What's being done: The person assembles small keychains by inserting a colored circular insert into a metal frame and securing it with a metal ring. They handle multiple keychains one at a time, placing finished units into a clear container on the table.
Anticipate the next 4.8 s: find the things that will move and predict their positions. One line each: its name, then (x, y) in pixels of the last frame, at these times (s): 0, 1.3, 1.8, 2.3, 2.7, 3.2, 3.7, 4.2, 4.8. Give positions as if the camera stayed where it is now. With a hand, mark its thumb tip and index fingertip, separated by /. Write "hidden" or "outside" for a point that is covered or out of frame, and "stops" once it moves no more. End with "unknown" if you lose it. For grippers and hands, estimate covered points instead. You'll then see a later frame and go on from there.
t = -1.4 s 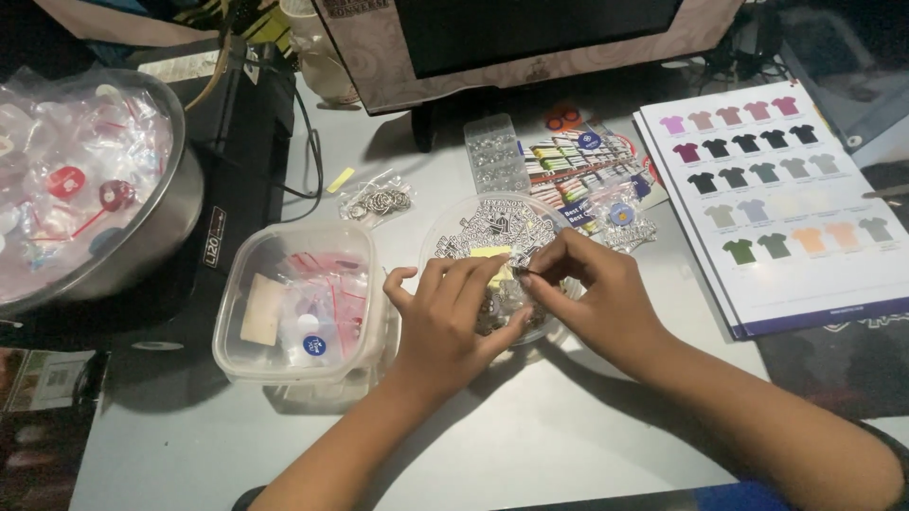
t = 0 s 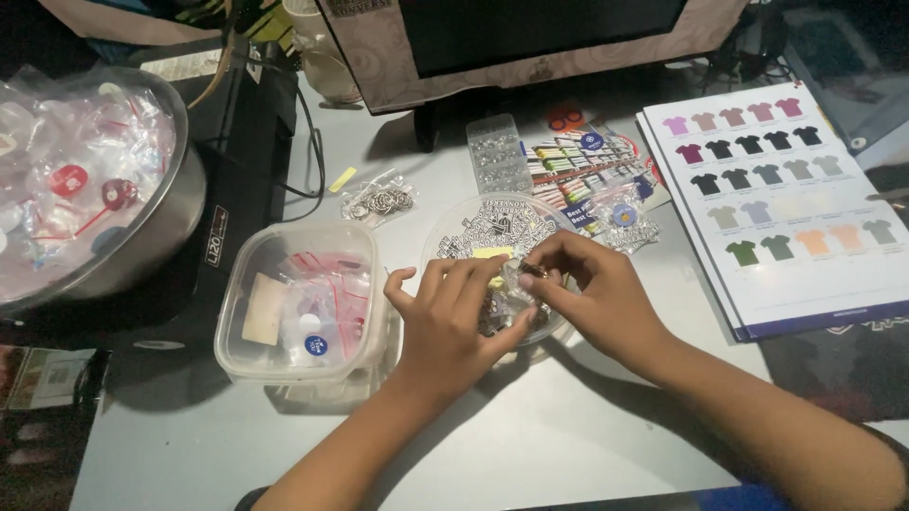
left hand: (530, 308)/(506, 261) (532, 313)/(514, 267) (530, 315)/(515, 268) (517, 299)/(505, 259) (498, 286)/(503, 270) stops
right hand: (522, 285)/(525, 268) (522, 292)/(513, 282) (522, 298)/(522, 287) (538, 274)/(530, 262) (536, 282)/(528, 267) (535, 289)/(526, 269) (534, 292)/(529, 275) (532, 304)/(529, 286) (534, 297)/(533, 284)

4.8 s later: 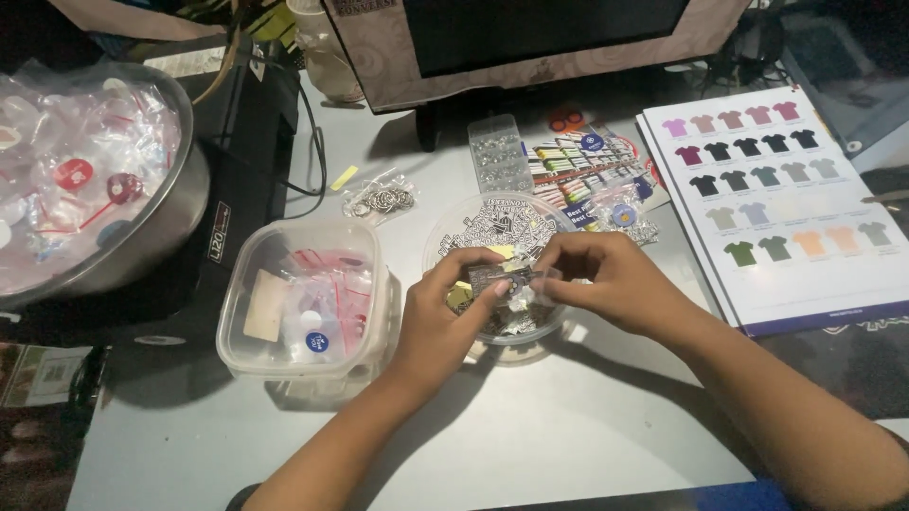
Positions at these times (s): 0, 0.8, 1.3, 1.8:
small clear plastic bag with dark keychain parts: (508, 282) (520, 265) stops
left hand: (504, 287)/(498, 258) (491, 281)/(488, 278) (486, 273)/(483, 266) (488, 273)/(486, 260)
right hand: (535, 294)/(533, 281) (546, 266)/(545, 265) (543, 276)/(542, 268) (538, 267)/(534, 266)

